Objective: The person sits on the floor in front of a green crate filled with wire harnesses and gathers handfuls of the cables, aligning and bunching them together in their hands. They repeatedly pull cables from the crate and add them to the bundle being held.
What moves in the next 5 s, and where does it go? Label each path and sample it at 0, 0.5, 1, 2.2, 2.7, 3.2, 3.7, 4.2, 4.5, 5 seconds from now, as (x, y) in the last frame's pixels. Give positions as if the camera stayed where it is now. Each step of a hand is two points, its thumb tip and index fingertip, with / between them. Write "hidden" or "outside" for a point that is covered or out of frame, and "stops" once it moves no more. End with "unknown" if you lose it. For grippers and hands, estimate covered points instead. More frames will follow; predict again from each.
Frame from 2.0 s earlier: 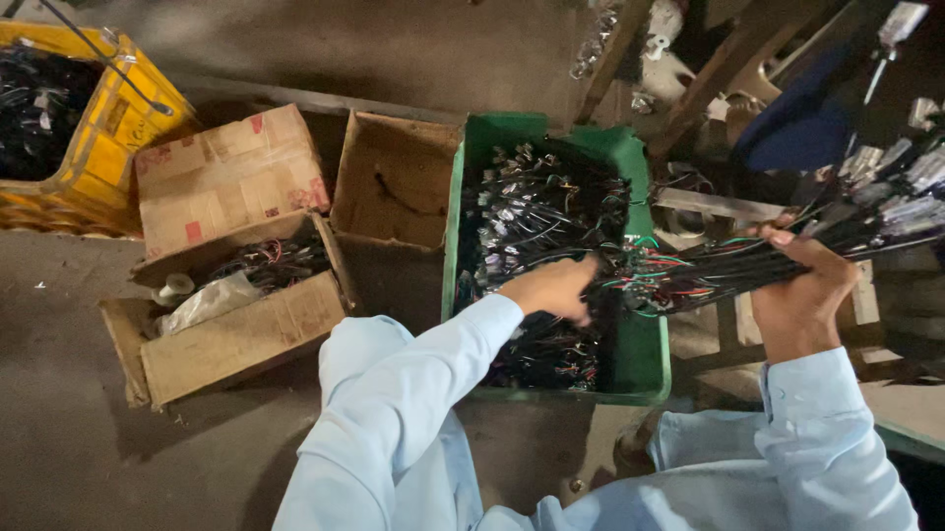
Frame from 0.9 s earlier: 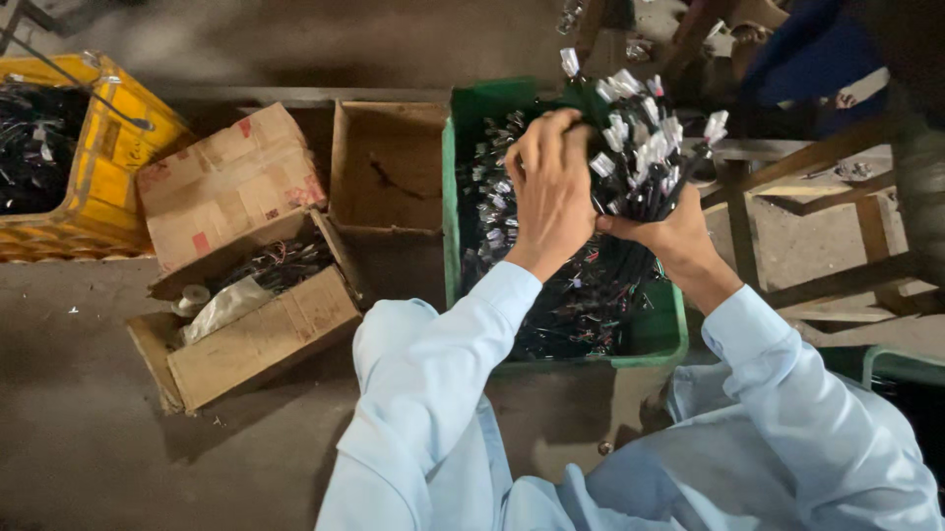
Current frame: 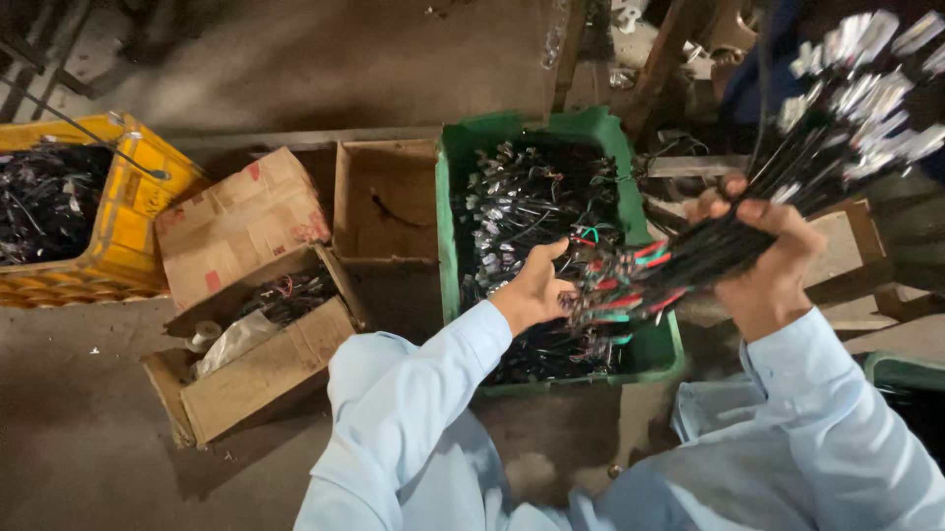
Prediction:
large bundle of black wire harnesses: (746, 229) (725, 251) (638, 242) (586, 305) (530, 229) (572, 225) (576, 253) (523, 248) (529, 247) (557, 257)
small bundle of black wire harnesses: hidden hidden hidden hidden hidden hidden (624, 211) (664, 224) (654, 212) (639, 225)
left hand: (567, 235)/(598, 255) (585, 233)/(597, 231) (600, 254)/(605, 244) (571, 237)/(604, 259) (561, 205)/(561, 202) (602, 226)/(604, 219) (594, 264)/(601, 255) (530, 227)/(552, 228) (540, 242)/(562, 243) (581, 254)/(588, 248)
right hand: (751, 214)/(739, 198) (741, 256)/(703, 199) (620, 259)/(620, 224) (629, 358)/(554, 313) (623, 273)/(581, 251) (651, 188)/(631, 174) (618, 224)/(616, 232) (675, 210)/(659, 226) (656, 221)/(632, 209) (618, 229)/(621, 227)

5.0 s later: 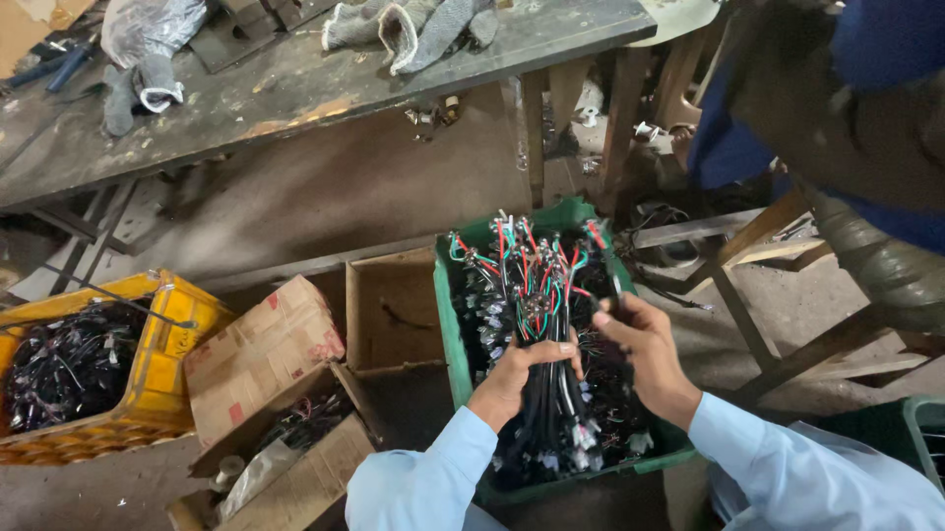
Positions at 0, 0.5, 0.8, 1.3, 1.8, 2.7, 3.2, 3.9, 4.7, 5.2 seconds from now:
large bundle of black wire harnesses: (545, 354) (562, 373) (537, 360) (525, 351) (527, 362) (528, 354) (526, 357) (500, 288) hidden hidden
small bundle of black wire harnesses: (619, 310) (715, 287) (696, 295) (706, 291) (656, 324) (655, 327) (635, 338) (594, 362) hidden hidden
left hand: (566, 349)/(573, 340) (577, 398)/(614, 379) (551, 350)/(584, 330) (530, 326)/(550, 310) (541, 346)/(547, 343) (538, 329)/(540, 326) (533, 327)/(539, 315) (585, 281)/(597, 275) unknown
right hand: (599, 317)/(602, 314) (679, 283)/(684, 282) (670, 298)/(679, 293) (671, 291)/(685, 291) (639, 334)/(652, 329) (656, 297)/(640, 319) (625, 323)/(622, 356) (604, 375)/(621, 394) unknown

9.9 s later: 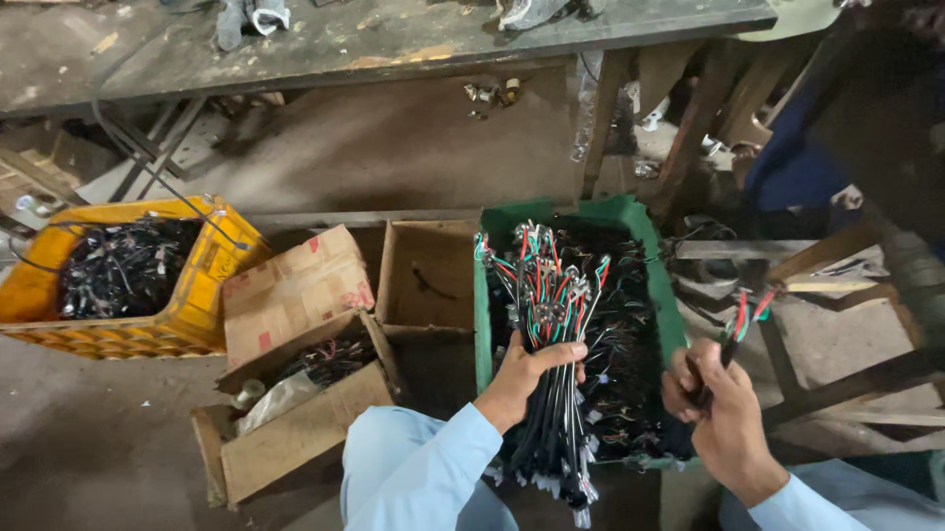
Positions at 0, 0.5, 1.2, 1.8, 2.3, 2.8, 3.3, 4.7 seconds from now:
large bundle of black wire harnesses: (552, 361) (598, 369) (575, 344) (570, 341) (580, 368) (594, 365) (585, 366) (587, 356)
small bundle of black wire harnesses: (706, 381) (704, 357) (688, 390) (681, 396) (736, 374) (677, 392) (677, 392) (702, 398)
left hand: (579, 353)/(575, 340) (637, 378)/(633, 358) (617, 347)/(595, 319) (600, 340)/(598, 333) (606, 345)/(605, 333) (627, 363)/(618, 343) (610, 354)/(611, 334) (623, 372)/(615, 347)
right hand: (712, 348)/(695, 376) (666, 340)/(656, 348) (656, 375)/(647, 390) (651, 383)/(648, 402) (710, 342)/(722, 374) (632, 377)/(639, 383) (634, 378)/(639, 384) (673, 369)/(653, 371)

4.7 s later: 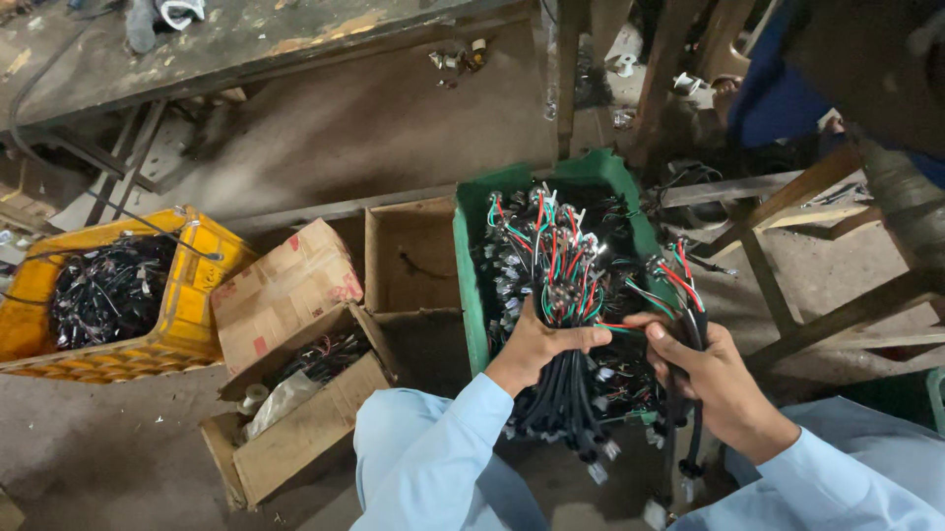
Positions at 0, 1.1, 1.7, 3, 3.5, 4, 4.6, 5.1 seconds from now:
large bundle of black wire harnesses: (564, 327) (569, 336) (548, 337) (565, 341) (541, 304) (549, 307) (551, 303) (585, 319)
small bundle of black wire harnesses: (685, 354) (656, 357) (672, 354) (655, 343) (659, 377) (688, 359) (683, 363) (678, 370)
left hand: (601, 339)/(593, 314) (607, 311)/(598, 302) (585, 319)/(581, 305) (589, 312)/(585, 306) (595, 323)/(576, 304) (591, 320)/(588, 307) (598, 323)/(583, 320) (609, 352)/(606, 317)
right hand: (654, 329)/(635, 332) (621, 344)/(624, 356) (627, 347)/(631, 370) (628, 331)/(626, 340) (633, 340)/(632, 357) (655, 317)/(657, 346) (654, 323)/(660, 350) (660, 316)/(661, 340)

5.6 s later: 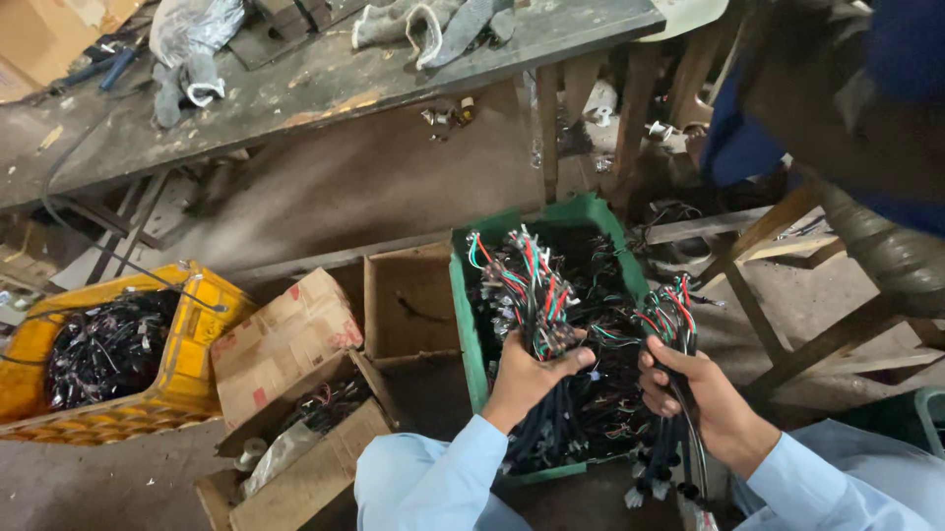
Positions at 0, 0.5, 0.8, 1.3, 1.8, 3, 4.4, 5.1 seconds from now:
large bundle of black wire harnesses: (540, 342) (552, 338) (548, 338) (552, 331) (544, 359) (551, 368) (561, 351) (526, 356)
small bundle of black wire harnesses: (675, 391) (662, 400) (663, 401) (664, 402) (669, 399) (665, 373) (688, 372) (662, 389)
left hand: (591, 353)/(582, 337) (600, 353)/(574, 332) (595, 351)/(574, 329) (577, 361)/(583, 337) (572, 350)/(564, 333) (559, 323)/(552, 321) (577, 373)/(576, 360) (557, 342)/(556, 329)
right hand: (654, 340)/(652, 366) (640, 351)/(642, 377) (636, 352)/(637, 379) (639, 352)/(641, 380) (633, 356)/(643, 383) (632, 352)/(628, 357) (663, 338)/(655, 357) (627, 397)/(637, 397)

